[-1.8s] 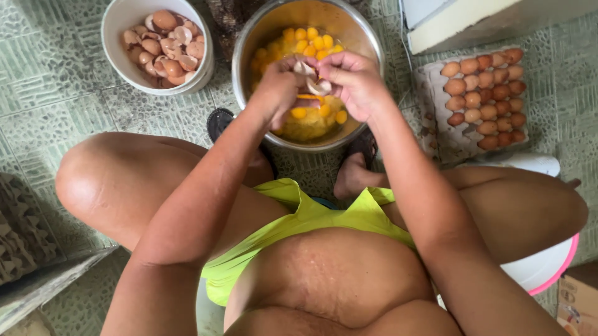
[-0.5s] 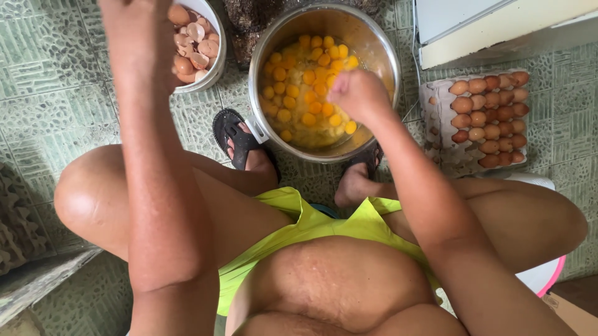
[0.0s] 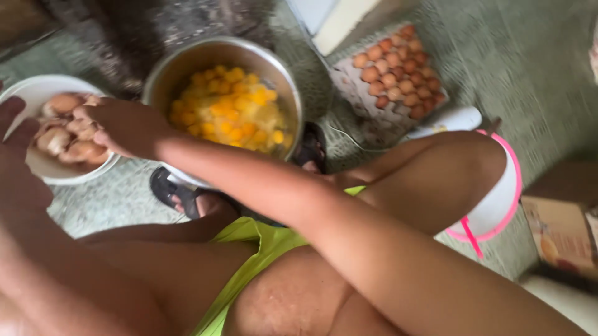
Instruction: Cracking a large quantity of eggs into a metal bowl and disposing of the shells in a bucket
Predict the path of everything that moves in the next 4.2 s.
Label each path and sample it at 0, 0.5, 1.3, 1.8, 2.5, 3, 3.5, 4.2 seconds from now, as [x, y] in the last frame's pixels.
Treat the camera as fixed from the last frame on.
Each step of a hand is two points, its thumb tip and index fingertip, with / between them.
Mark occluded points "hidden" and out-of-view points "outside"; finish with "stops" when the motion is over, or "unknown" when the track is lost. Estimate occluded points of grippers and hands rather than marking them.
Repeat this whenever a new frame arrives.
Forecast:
brown egg: [418, 112] [418, 112] [421, 96] [263, 100] [227, 92] [220, 95] [207, 87] [225, 91]
left hand: [15, 138]/[12, 102] [239, 72]/[235, 64] [261, 70]/[251, 70] [254, 91]/[259, 87] [239, 101]/[222, 74] [226, 99]/[216, 77] [223, 96]/[207, 67] [232, 98]/[237, 86]
right hand: [91, 130]/[74, 107] [430, 88]/[430, 92] [431, 82]/[435, 97] [274, 113]/[261, 80] [238, 101]/[212, 72] [252, 99]/[223, 79] [264, 90]/[246, 89] [231, 91]/[225, 91]

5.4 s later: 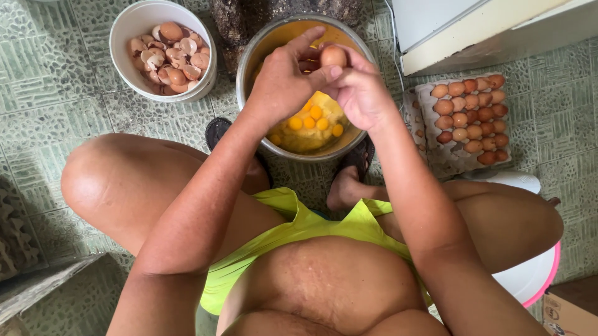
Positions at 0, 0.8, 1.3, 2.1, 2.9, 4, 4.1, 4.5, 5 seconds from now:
brown egg: [333, 58] [319, 42] [143, 42] hidden hidden hidden hidden hidden hidden
light brown egg: [473, 147] [473, 147] [473, 147] [473, 147] [473, 147] hidden hidden [490, 130] [344, 78]
left hand: [338, 71]/[326, 28] [304, 141]/[302, 123] [306, 146]/[307, 132] [330, 156]/[317, 148] [320, 154]/[312, 149] [338, 140]/[338, 125] [338, 140]/[337, 124] [338, 128]/[335, 112] [345, 87]/[343, 62]
right hand: [332, 79]/[323, 48] [315, 53]/[304, 41] [151, 41]/outside [280, 87]/[279, 85] [211, 64]/[216, 55] [477, 134]/[478, 135] [506, 145]/[492, 140] [493, 120]/[499, 124] [343, 93]/[353, 61]

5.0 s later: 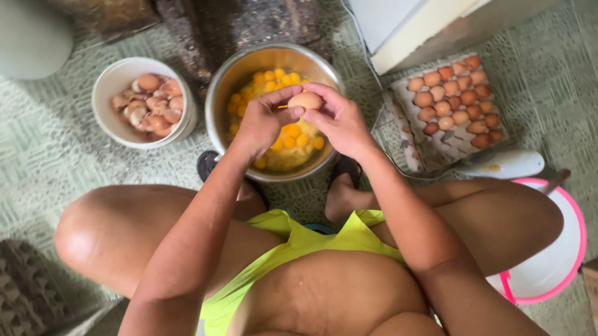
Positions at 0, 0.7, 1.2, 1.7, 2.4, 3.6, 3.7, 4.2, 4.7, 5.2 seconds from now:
light brown egg: [305, 102] [272, 112] [274, 115] [257, 108] [243, 106] [261, 114] [264, 114] [257, 115] [245, 119] [238, 103]
left hand: [305, 112]/[301, 87] [291, 107]/[284, 91] [284, 104]/[285, 99] [276, 105]/[268, 86] [277, 100]/[270, 78] [286, 115]/[290, 94] [283, 115]/[288, 90] [293, 121]/[270, 65] [258, 87]/[269, 78] [240, 85]/[247, 75]
right hand: [305, 118]/[307, 86] [289, 111]/[277, 89] [294, 117]/[282, 93] [314, 116]/[297, 100] [302, 100]/[291, 101] [283, 106]/[282, 104] [289, 106]/[283, 105] [281, 113]/[272, 100] [290, 108]/[269, 92] [275, 95]/[268, 87]

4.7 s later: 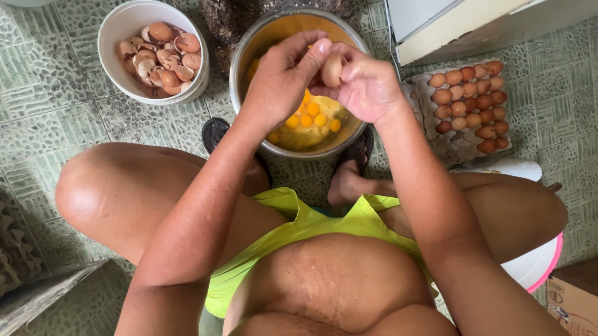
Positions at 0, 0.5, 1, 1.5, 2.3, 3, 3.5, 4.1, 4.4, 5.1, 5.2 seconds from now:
light brown egg: [333, 70] [333, 56] [284, 29] hidden hidden hidden hidden hidden hidden hidden hidden
reddish brown egg: [487, 147] [487, 147] [487, 147] [487, 147] [487, 147] [520, 125] [374, 84] [370, 107] [370, 104] [333, 71] [329, 70]
left hand: [325, 44]/[330, 38] [305, 39]/[309, 31] [317, 157]/[310, 147] [312, 154]/[317, 134] [353, 131]/[347, 114] [363, 116]/[358, 96] [366, 100]/[365, 68] [341, 111]/[337, 90] [344, 115]/[342, 95] [336, 77]/[328, 64] [332, 76]/[324, 62]
right hand: [344, 76]/[323, 55] [326, 61]/[320, 50] [274, 45]/[268, 25] [150, 29]/outside [485, 134]/[488, 139] [517, 116]/[526, 121] [368, 103]/[388, 71] [368, 117]/[365, 94] [367, 117]/[368, 93] [333, 85]/[334, 60] [332, 83]/[328, 59]

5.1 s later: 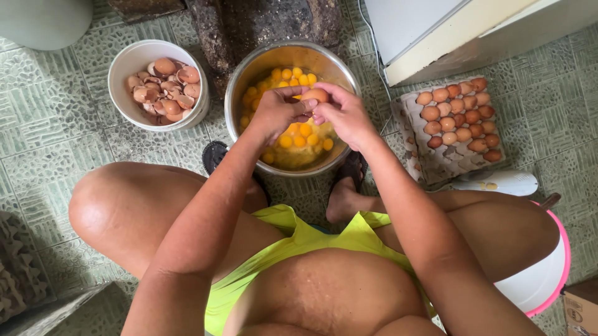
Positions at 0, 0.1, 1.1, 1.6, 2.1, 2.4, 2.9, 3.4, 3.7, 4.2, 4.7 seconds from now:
reddish brown egg: [315, 96] [311, 95] [307, 92] [306, 95] [308, 93] [306, 92] [309, 93] [308, 91] [304, 88] [317, 98] [160, 58]
left hand: [318, 101]/[312, 90] [315, 100]/[309, 88] [310, 98]/[303, 89] [311, 102]/[301, 91] [308, 99]/[304, 86] [303, 99]/[306, 81] [304, 97]/[308, 79] [293, 93]/[313, 82] [298, 92]/[308, 73] [288, 103]/[293, 73] [299, 166]/[304, 154]
right hand: [316, 108]/[316, 86] [315, 107]/[310, 85] [313, 104]/[304, 80] [312, 108]/[303, 84] [315, 109]/[305, 82] [324, 105]/[308, 84] [320, 95]/[306, 92] [321, 95]/[311, 87] [311, 102]/[306, 84] [311, 96]/[312, 99] [153, 72]/[143, 55]

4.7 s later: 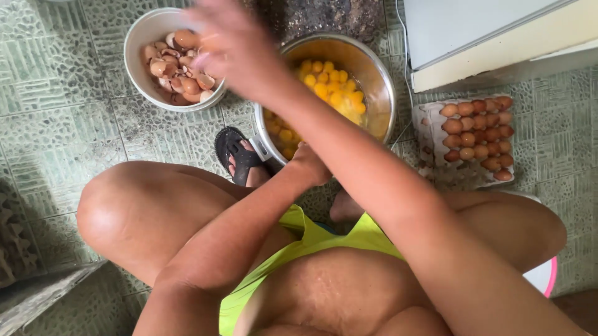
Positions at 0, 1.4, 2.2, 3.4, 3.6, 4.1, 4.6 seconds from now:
brown egg: [491, 164] [491, 164] hidden [504, 159] [510, 159] [465, 111] [357, 106]
left hand: [327, 169]/[331, 157] [326, 163]/[324, 165] [316, 165]/[309, 154] [371, 154]/[361, 140] [373, 151]/[364, 136] [397, 133]/[398, 106] [357, 113]/[352, 90]
right hand: [201, 57]/[194, 37] [348, 94]/[348, 100] [155, 61]/[149, 50] [505, 153]/[503, 155] [504, 158]/[504, 161] [457, 123]/[486, 104] [357, 115]/[360, 88]

